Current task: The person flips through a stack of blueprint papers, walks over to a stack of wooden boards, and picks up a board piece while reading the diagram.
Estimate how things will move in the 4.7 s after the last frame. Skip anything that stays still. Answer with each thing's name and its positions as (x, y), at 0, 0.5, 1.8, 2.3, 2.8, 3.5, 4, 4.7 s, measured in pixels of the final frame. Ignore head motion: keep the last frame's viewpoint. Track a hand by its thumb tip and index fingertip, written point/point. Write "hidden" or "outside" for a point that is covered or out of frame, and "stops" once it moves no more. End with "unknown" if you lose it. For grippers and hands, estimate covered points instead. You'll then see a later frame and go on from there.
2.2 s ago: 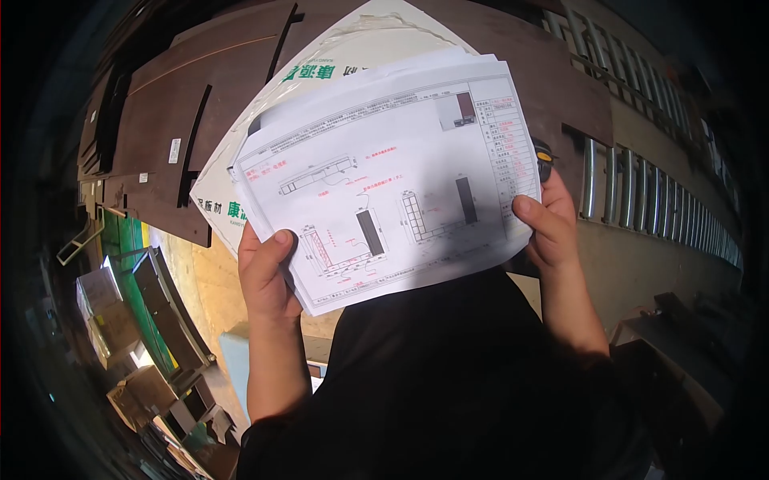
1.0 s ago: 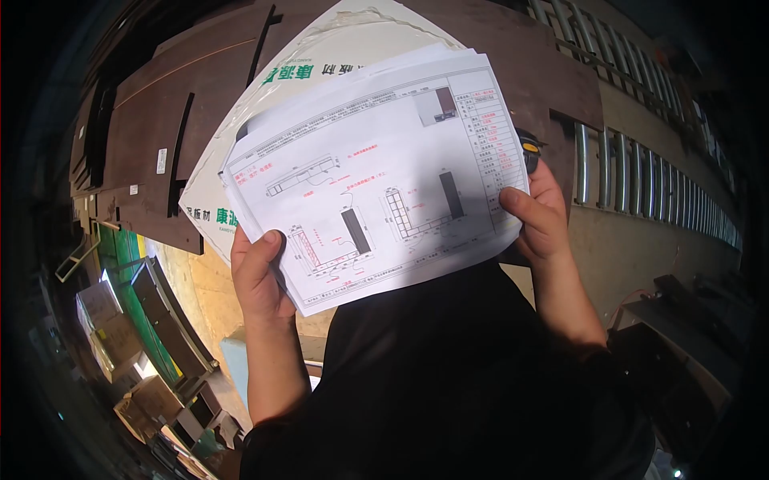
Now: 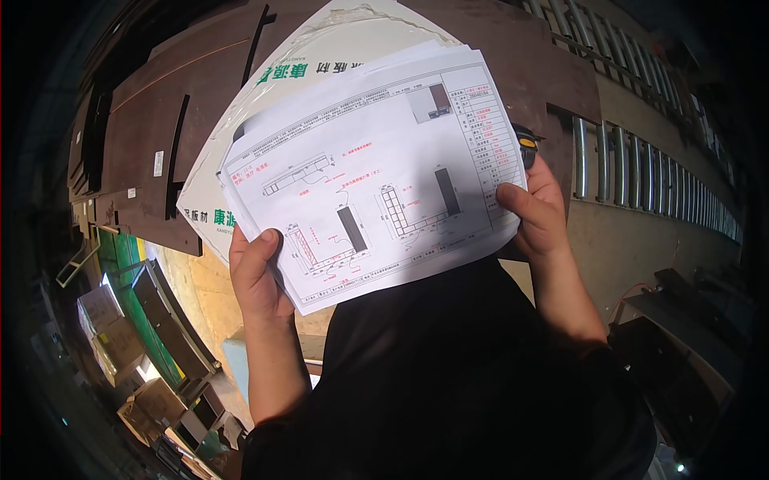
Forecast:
stack of blueprint papers: (371, 176) (371, 176) (373, 176) (372, 177) (371, 179) (360, 191) stops
left hand: (271, 232)/(268, 193) (272, 233)/(267, 192) (275, 229)/(273, 189) (275, 231)/(273, 190) (272, 233)/(270, 192) (253, 243)/(253, 196) stops

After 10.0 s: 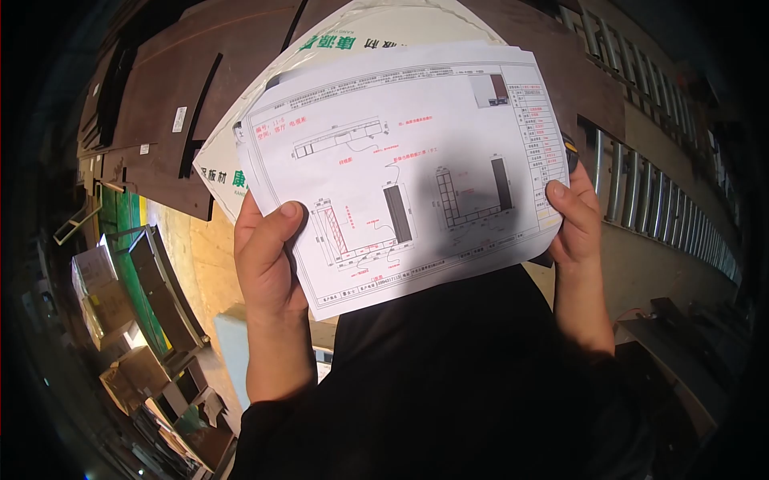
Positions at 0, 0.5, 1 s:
stack of blueprint papers: (404, 173) (397, 177) (390, 183)
left hand: (294, 203)/(297, 153) (288, 208)/(293, 160) (283, 215)/(287, 166)

